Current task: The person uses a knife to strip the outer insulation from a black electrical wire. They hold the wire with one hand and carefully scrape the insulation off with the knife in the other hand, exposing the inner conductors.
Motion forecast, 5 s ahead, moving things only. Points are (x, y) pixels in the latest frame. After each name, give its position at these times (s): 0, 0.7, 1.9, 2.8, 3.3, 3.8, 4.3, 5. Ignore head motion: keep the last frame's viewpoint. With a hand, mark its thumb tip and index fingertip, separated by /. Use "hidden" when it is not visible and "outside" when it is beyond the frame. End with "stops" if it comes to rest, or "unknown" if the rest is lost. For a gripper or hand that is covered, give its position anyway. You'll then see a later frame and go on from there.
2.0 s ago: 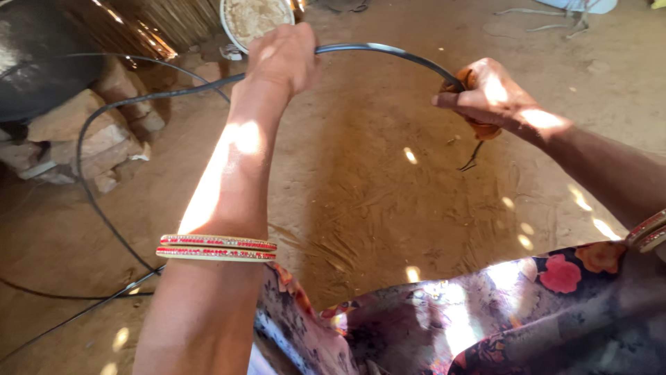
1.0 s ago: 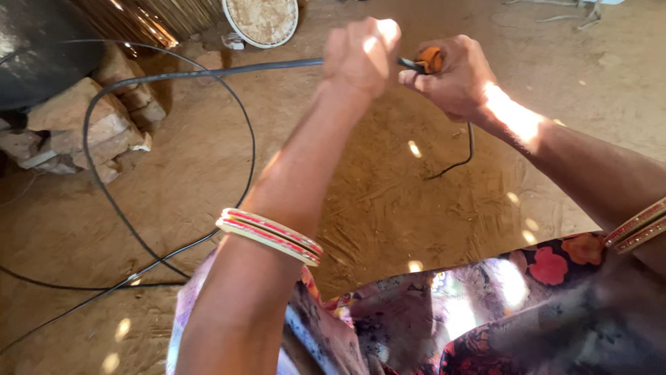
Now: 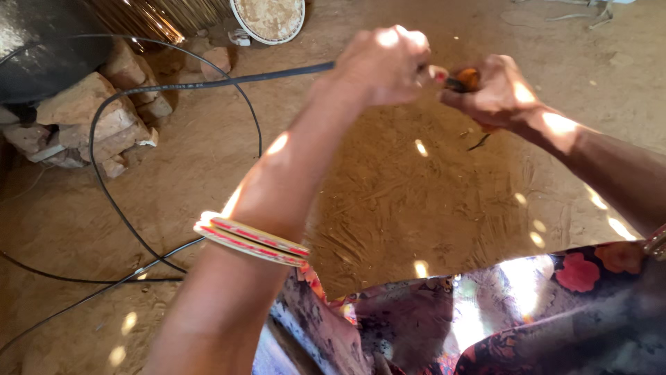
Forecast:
black electrical wire: (250, 78) (205, 73) (245, 30) (262, 33) (249, 55) (276, 65) (277, 83) (280, 84)
orange cloth: (470, 83) (502, 79) (464, 69) (423, 76) (475, 86) (470, 98) (507, 94) (457, 57)
left hand: (431, 77)/(411, 72) (406, 26)/(370, 46) (416, 70)/(391, 71) (409, 81)/(407, 65) (425, 70)/(403, 55) (459, 65)/(434, 52) (447, 68)/(423, 50) (457, 65)/(432, 47)
right hand: (444, 96)/(450, 98) (463, 80)/(479, 85) (448, 89)/(460, 83) (406, 99)/(428, 93) (446, 95)/(463, 97) (428, 90)/(454, 89) (475, 91)/(486, 92) (435, 72)/(445, 62)

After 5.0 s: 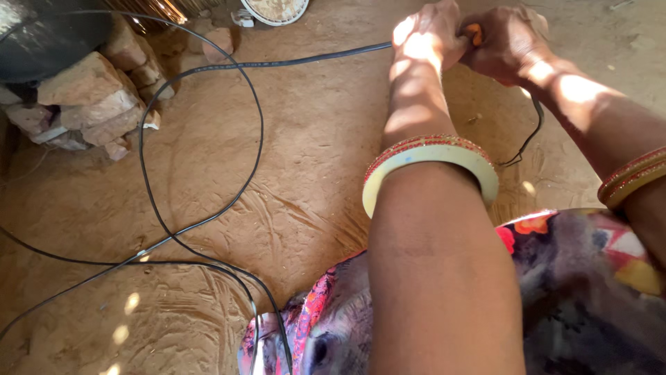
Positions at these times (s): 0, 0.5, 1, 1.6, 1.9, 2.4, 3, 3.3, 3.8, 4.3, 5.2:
black electrical wire: (286, 63) (284, 70) (279, 66) (281, 67) (274, 69) (250, 54) (263, 54) (284, 61) (263, 63) (252, 71) (276, 62)
orange cloth: (475, 35) (513, 74) (506, 61) (514, 81) (533, 79) (538, 56) (465, 7) (441, 21) (442, 41) (482, 45) (456, 44)
left hand: (475, 44)/(448, 24) (470, 48)/(442, 31) (470, 33)/(442, 20) (468, 47)/(441, 37) (461, 38)/(431, 33) (424, 22)/(399, 23) (437, 38)/(415, 21) (440, 51)/(434, 36) (418, 46)/(408, 45) (409, 46)/(388, 56) (439, 42)/(412, 42)
right hand: (450, 51)/(462, 41) (473, 70)/(479, 64) (473, 48)/(483, 56) (469, 73)/(479, 69) (493, 76)/(494, 69) (501, 43)/(508, 44) (450, 19)/(440, 22) outside (419, 33)/(411, 13) (469, 58)/(470, 40) (449, 62)/(455, 29)

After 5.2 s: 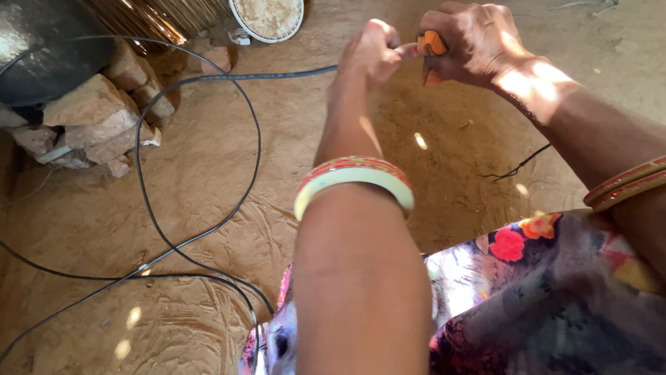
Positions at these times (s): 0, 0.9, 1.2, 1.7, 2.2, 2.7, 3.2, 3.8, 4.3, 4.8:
black electrical wire: (260, 76) (255, 77) (246, 84) (227, 93) (255, 79) (233, 103) (252, 79) (238, 110) (241, 97) (236, 71)
orange cloth: (432, 52) (423, 55) (422, 56) (481, 79) (448, 73) (511, 74) (457, 85) (527, 82) (528, 94) (481, 90)
left hand: (416, 50)/(392, 51) (418, 54)/(397, 49) (391, 61)/(376, 67) (381, 59)/(360, 68) (418, 57)/(420, 42) (399, 51)/(389, 59) (438, 64)/(428, 43) (403, 60)/(399, 66) (412, 70)/(407, 68) (435, 59)/(432, 60)
right hand: (427, 69)/(430, 38) (426, 80)/(423, 45) (422, 76)/(422, 48) (470, 73)/(473, 67) (442, 74)/(433, 52) (509, 79)/(498, 69) (454, 87)/(449, 73) (518, 87)/(518, 77) (519, 89)/(520, 86) (483, 85)/(464, 73)

